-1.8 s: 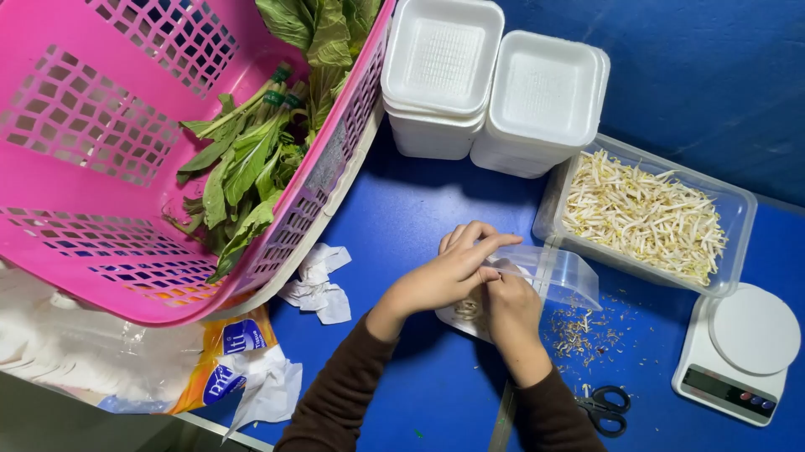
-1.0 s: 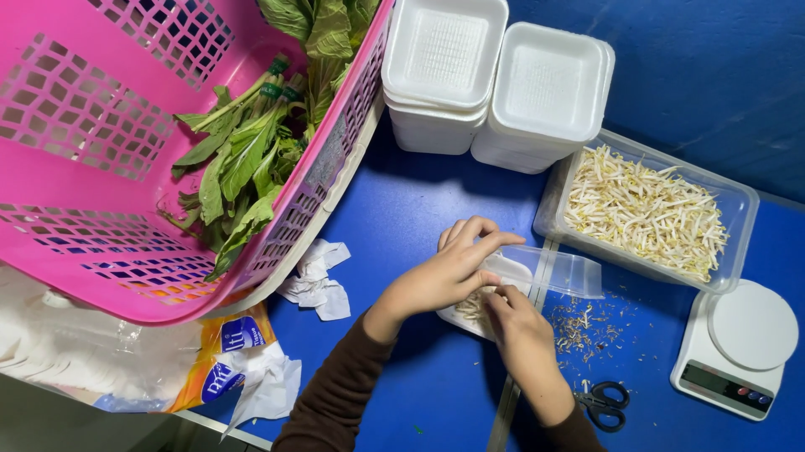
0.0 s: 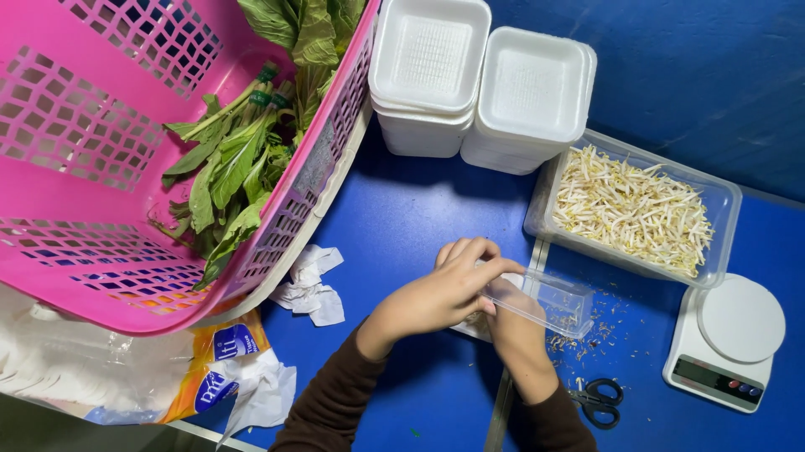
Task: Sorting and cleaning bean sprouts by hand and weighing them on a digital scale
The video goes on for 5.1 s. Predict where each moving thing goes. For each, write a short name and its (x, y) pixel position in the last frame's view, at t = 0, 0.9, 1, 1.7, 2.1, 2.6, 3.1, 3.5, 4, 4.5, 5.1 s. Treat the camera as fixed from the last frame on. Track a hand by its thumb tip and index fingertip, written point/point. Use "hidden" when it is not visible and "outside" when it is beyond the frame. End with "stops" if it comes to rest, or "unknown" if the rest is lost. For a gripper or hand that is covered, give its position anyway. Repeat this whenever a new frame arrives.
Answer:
small clear plastic container: (536, 299) (552, 304) (561, 304) (538, 264) (536, 263) (539, 264) (542, 267) (542, 272) (530, 265) (526, 263) (561, 324)
left hand: (499, 311)/(518, 272) (501, 319)/(532, 284) (516, 318)/(535, 281) (495, 288)/(510, 245) (496, 286)/(510, 243) (500, 290)/(513, 244) (505, 291)/(519, 248) (503, 296)/(518, 252) (488, 293)/(501, 248) (488, 297)/(498, 251) (540, 361)/(576, 322)
right hand: (481, 298)/(486, 287) (481, 316)/(483, 282) (479, 319)/(477, 293) (748, 381)/(801, 388) (743, 379)/(795, 384) (741, 381)/(794, 385) (743, 379)/(793, 383) (741, 381)/(791, 384) (738, 383)/(787, 382) (761, 386)/(794, 388) (613, 338)/(631, 322)

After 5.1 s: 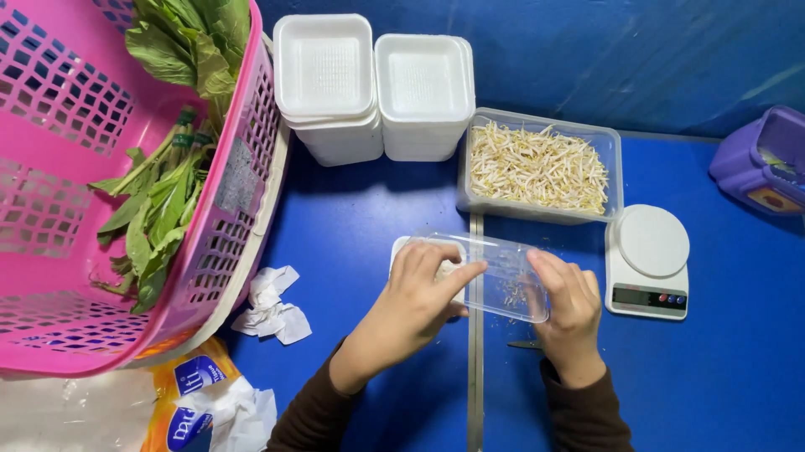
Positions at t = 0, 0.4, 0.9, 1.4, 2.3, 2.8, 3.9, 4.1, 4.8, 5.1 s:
small clear plastic container: (484, 276) (523, 257) (713, 266) (681, 238) (668, 232) stops
left hand: (466, 310)/(479, 265) (307, 230)/(359, 175) (309, 259)/(341, 237) (323, 266)/(348, 259) stops
right hand: (525, 275)/(531, 257) (571, 270)/(575, 259) (767, 260)/(783, 254) (708, 234)/(716, 231) (694, 226)/(701, 224) (691, 226)/(697, 221) (738, 222)/(763, 211) (753, 234)/(779, 226) (668, 296)/(695, 278) (663, 294)/(699, 275)

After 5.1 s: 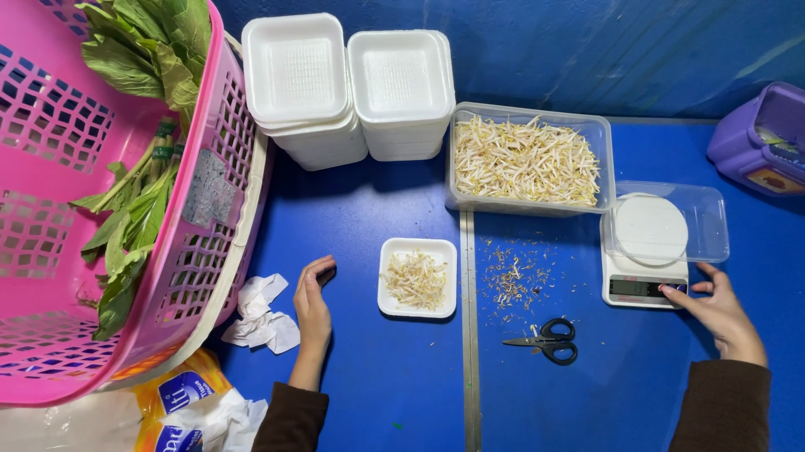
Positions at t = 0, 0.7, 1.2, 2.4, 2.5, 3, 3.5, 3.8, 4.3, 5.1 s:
white foam tray of bean sprouts: (418, 277) (418, 277) (418, 277) (418, 277) (418, 277) (418, 277) (420, 260) (421, 262) stops
left hand: (306, 274)/(334, 264) (310, 272)/(336, 264) (311, 273)/(335, 263) (305, 273)/(329, 264) (303, 272)/(330, 263) (301, 271)/(330, 263) (391, 292)/(379, 270) (387, 291)/(385, 272) stops
right hand: (662, 286)/(699, 264) (662, 290)/(692, 266) (686, 286)/(706, 268) (429, 279)/(427, 276) (428, 276)/(426, 273) (412, 284)/(407, 282) (438, 247)/(436, 244) (420, 294)/(414, 291) (410, 258)/(407, 256) (416, 255)/(412, 252)

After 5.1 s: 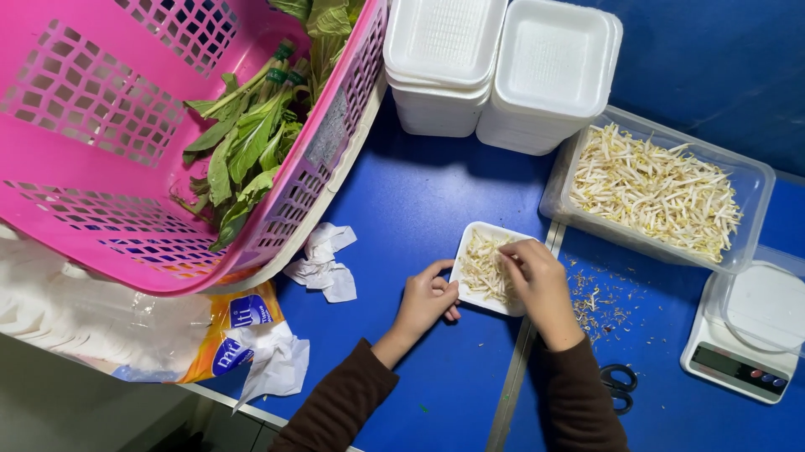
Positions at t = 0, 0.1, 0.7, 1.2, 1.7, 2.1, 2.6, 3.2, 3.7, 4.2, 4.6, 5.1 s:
white foam tray of bean sprouts: (496, 269) (496, 268) (496, 268) (497, 267) (496, 268) (496, 269) (495, 269) (495, 269) (506, 274) (564, 312) (560, 299) (558, 297)
left hand: (457, 285)/(459, 266) (457, 285)/(459, 266) (456, 286)/(459, 267) (456, 285)/(458, 267) (456, 286)/(458, 266) (456, 286)/(460, 267) (455, 286)/(458, 266) (455, 285)/(458, 265) (468, 290)/(470, 273) (528, 334)/(528, 310) (523, 322)/(522, 301) (517, 320)/(517, 298)
right hand: (502, 257)/(500, 253) (508, 269)/(509, 266) (502, 262)/(502, 261) (476, 282)/(475, 277) (489, 292)/(490, 289) (477, 284)/(470, 283) (509, 272)/(504, 269) (512, 282)/(514, 280) outside (608, 348)/(612, 323) (621, 345)/(639, 319) (634, 357)/(606, 343)

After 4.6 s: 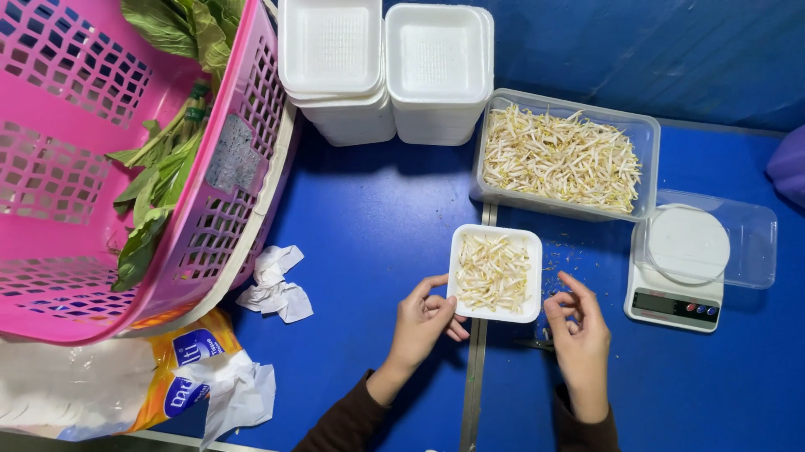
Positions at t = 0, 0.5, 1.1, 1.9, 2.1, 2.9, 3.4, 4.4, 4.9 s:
small clear plastic container: (709, 240) (709, 240) (709, 240) (798, 322) (776, 356) (773, 359) stops
white foam tray of bean sprouts: (494, 272) (492, 270) (480, 268) (617, 286) (693, 264) (695, 241) (692, 240) stops
left hand: (456, 300)/(455, 280) (449, 299)/(450, 279) (439, 295)/(440, 276) (577, 311)/(570, 298) (654, 292)/(643, 275) (668, 263)/(662, 251) (664, 263)/(657, 248) (642, 365)/(698, 340) (643, 348)/(691, 309)
right hand: (550, 302)/(564, 276) (559, 311)/(532, 304) (789, 258)/outside outside outside outside stops

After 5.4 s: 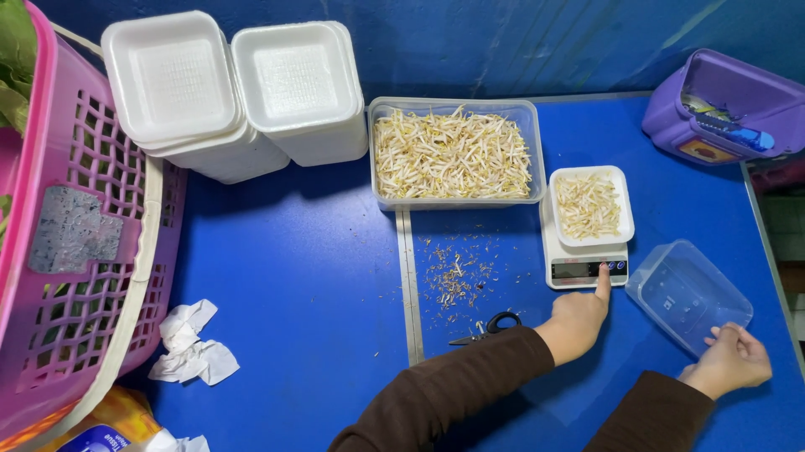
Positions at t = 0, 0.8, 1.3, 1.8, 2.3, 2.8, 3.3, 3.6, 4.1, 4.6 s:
white foam tray of bean sprouts: (591, 206) (591, 206) (591, 206) (591, 206) (591, 206) (591, 206) (590, 207) (591, 207) (596, 201) (606, 198)
left hand: (572, 319)/(605, 270) (568, 316)/(604, 267) (568, 315)/(603, 267) (569, 315)/(603, 268) (570, 316)/(603, 270) (566, 267)/(555, 259) (565, 228)/(547, 212) (565, 229)/(546, 198) (566, 224)/(563, 185) (576, 225)/(569, 186)

